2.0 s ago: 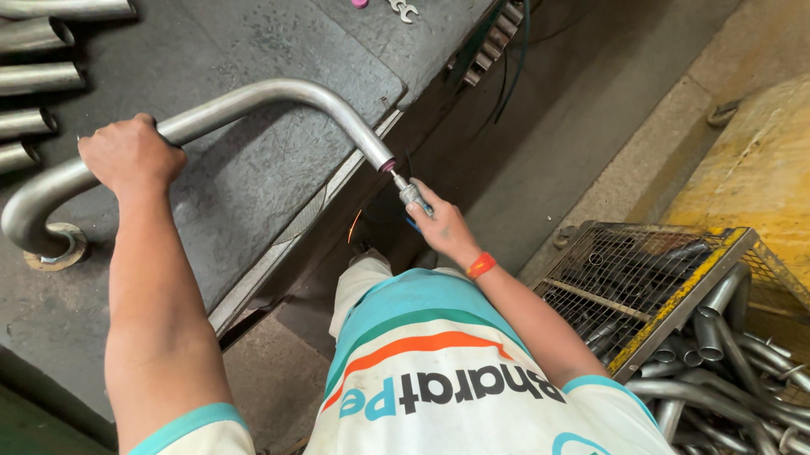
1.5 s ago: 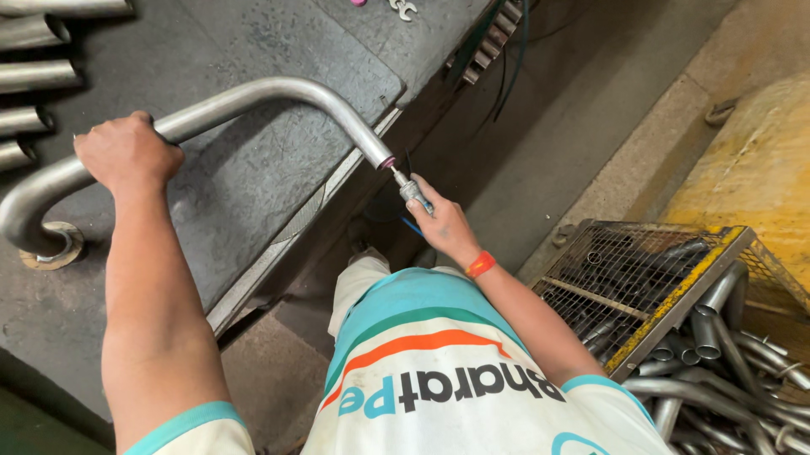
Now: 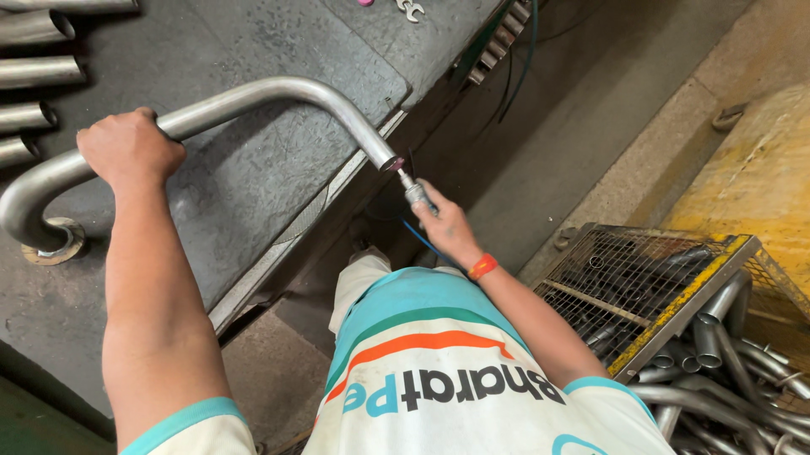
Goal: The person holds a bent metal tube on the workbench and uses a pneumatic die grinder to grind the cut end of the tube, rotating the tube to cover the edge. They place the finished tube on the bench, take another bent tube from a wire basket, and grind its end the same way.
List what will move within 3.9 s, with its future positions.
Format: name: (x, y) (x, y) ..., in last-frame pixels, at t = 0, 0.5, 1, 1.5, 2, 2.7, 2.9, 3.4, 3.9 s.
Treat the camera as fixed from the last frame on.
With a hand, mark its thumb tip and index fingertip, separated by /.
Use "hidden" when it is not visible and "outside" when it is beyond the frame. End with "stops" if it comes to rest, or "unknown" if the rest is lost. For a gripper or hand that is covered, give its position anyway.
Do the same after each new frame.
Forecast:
pneumatic die grinder with pink stone: (416, 195) (420, 190) (404, 206) (417, 194) (421, 189) (420, 191) (415, 195) (427, 191) (434, 151)
right hand: (415, 203)/(419, 178) (420, 203)/(425, 171) (406, 219)/(405, 184) (416, 204)/(419, 179) (421, 201)/(424, 171) (419, 202)/(423, 170) (413, 206)/(416, 180) (424, 201)/(428, 173) (421, 161)/(436, 140)

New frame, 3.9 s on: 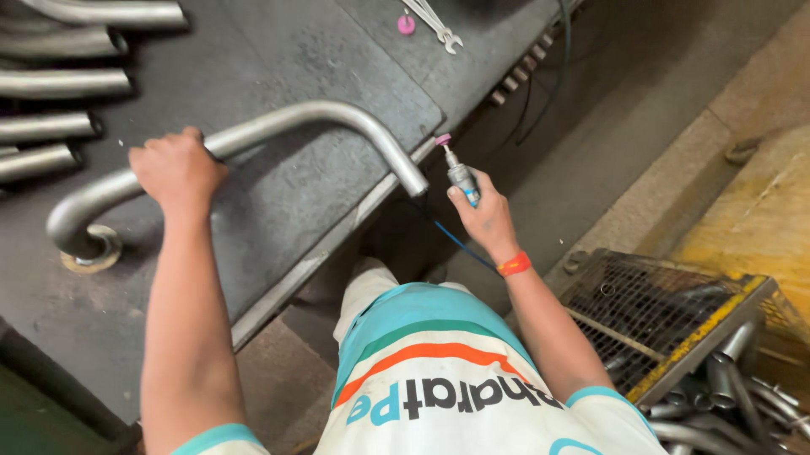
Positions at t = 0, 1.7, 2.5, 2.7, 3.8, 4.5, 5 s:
bent steel tube with flange: (243, 135) (384, 222) (624, 361) outside outside hidden hidden
pneumatic die grinder with pink stone: (462, 178) (345, 67) stops
left hand: (202, 162)/(193, 155) (333, 228)/(332, 201) (615, 308)/(654, 313) (719, 425)/outside (432, 279)/(433, 269) (415, 254)/(416, 235) (297, 203)/(285, 184)
right hand: (452, 189)/(466, 168) (469, 299)/(476, 284) outside/(553, 449) outside outside (649, 371)/(679, 372) (540, 211)/(560, 185)

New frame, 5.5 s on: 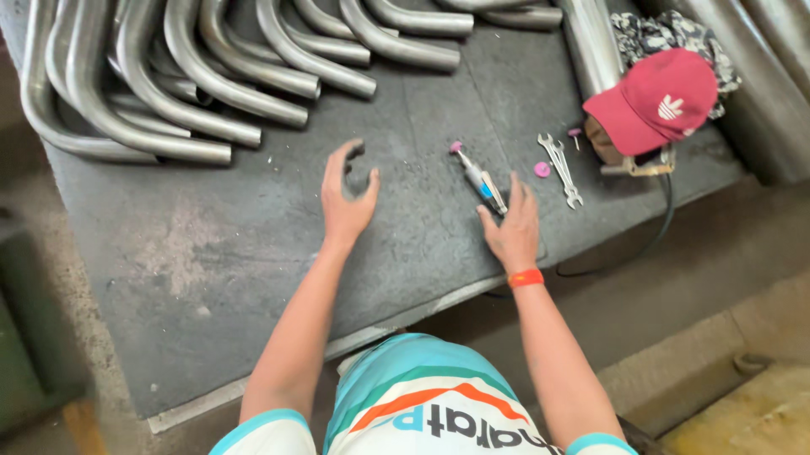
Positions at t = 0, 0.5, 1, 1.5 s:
bent steel tube: (354, 15) (354, 15) outside (289, 48)
left hand: (373, 173)/(357, 144) (378, 24)/(326, 1) (373, 17)/(338, 14) (279, 130)/(275, 121)

